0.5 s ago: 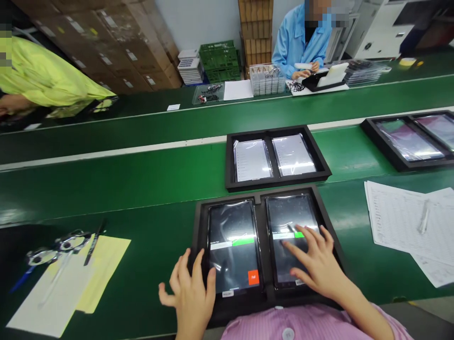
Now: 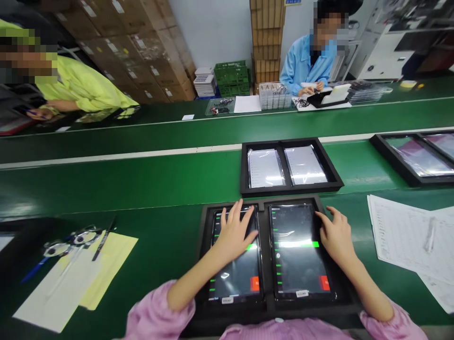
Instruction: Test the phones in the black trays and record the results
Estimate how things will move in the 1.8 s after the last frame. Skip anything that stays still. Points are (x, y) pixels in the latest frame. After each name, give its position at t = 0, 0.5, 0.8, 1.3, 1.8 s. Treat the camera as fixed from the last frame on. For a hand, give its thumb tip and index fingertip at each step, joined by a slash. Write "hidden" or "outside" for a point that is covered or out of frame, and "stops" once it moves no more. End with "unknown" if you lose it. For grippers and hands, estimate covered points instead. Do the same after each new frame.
left hand: (251, 230)/(252, 210) (252, 212)/(256, 200) stops
right hand: (323, 227)/(313, 214) (324, 230)/(308, 211) (321, 230)/(308, 211) (338, 199)/(340, 194) (329, 199)/(334, 193)

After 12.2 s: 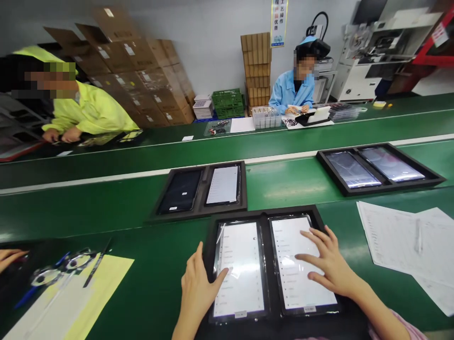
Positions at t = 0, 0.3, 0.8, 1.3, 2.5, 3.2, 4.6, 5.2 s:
left hand: (221, 265)/(201, 245) (215, 283)/(214, 265) (210, 289)/(218, 274) (209, 287)/(215, 270) (214, 286)/(219, 265) (225, 270)/(226, 250) (254, 221)/(259, 221) (243, 223)/(256, 221)
right hand: (304, 273)/(294, 257) (302, 277)/(291, 256) (315, 263)/(297, 256) (333, 253)/(312, 249) (311, 264)/(297, 251) (309, 246)/(302, 236) (310, 218)/(309, 222) (302, 215)/(302, 220)

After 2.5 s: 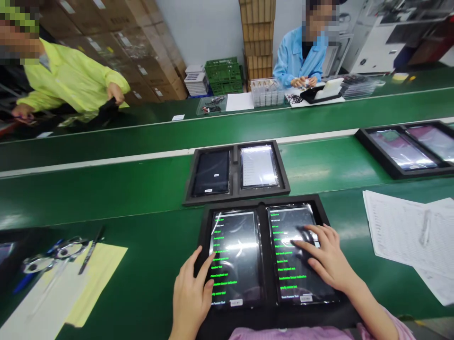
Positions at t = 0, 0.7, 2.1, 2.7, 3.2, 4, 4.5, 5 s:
left hand: (209, 277)/(214, 254) (219, 261)/(221, 240) (251, 210)/(256, 210) (239, 212)/(253, 210) (242, 207)/(254, 206) (241, 207)/(249, 204) (247, 210)/(252, 206) (249, 206)/(255, 208)
right hand: (309, 257)/(295, 242) (309, 238)/(301, 226) (311, 207)/(309, 211) (303, 205)/(302, 209) (299, 199)/(301, 202) (291, 204)/(305, 204) (291, 199)/(306, 207) (300, 233)/(305, 208)

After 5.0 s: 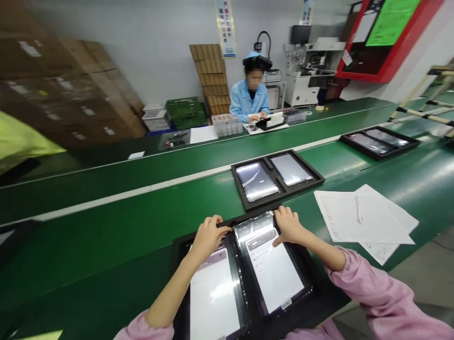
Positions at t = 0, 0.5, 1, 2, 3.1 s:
left hand: (223, 230)/(230, 230) (232, 248)/(231, 230) (225, 265)/(230, 233) (231, 243)/(230, 221) (215, 267)/(215, 239)
right hand: (275, 243)/(275, 218) (293, 232)/(284, 223) (287, 244)/(278, 245) (295, 234)/(282, 223) (288, 232)/(276, 223)

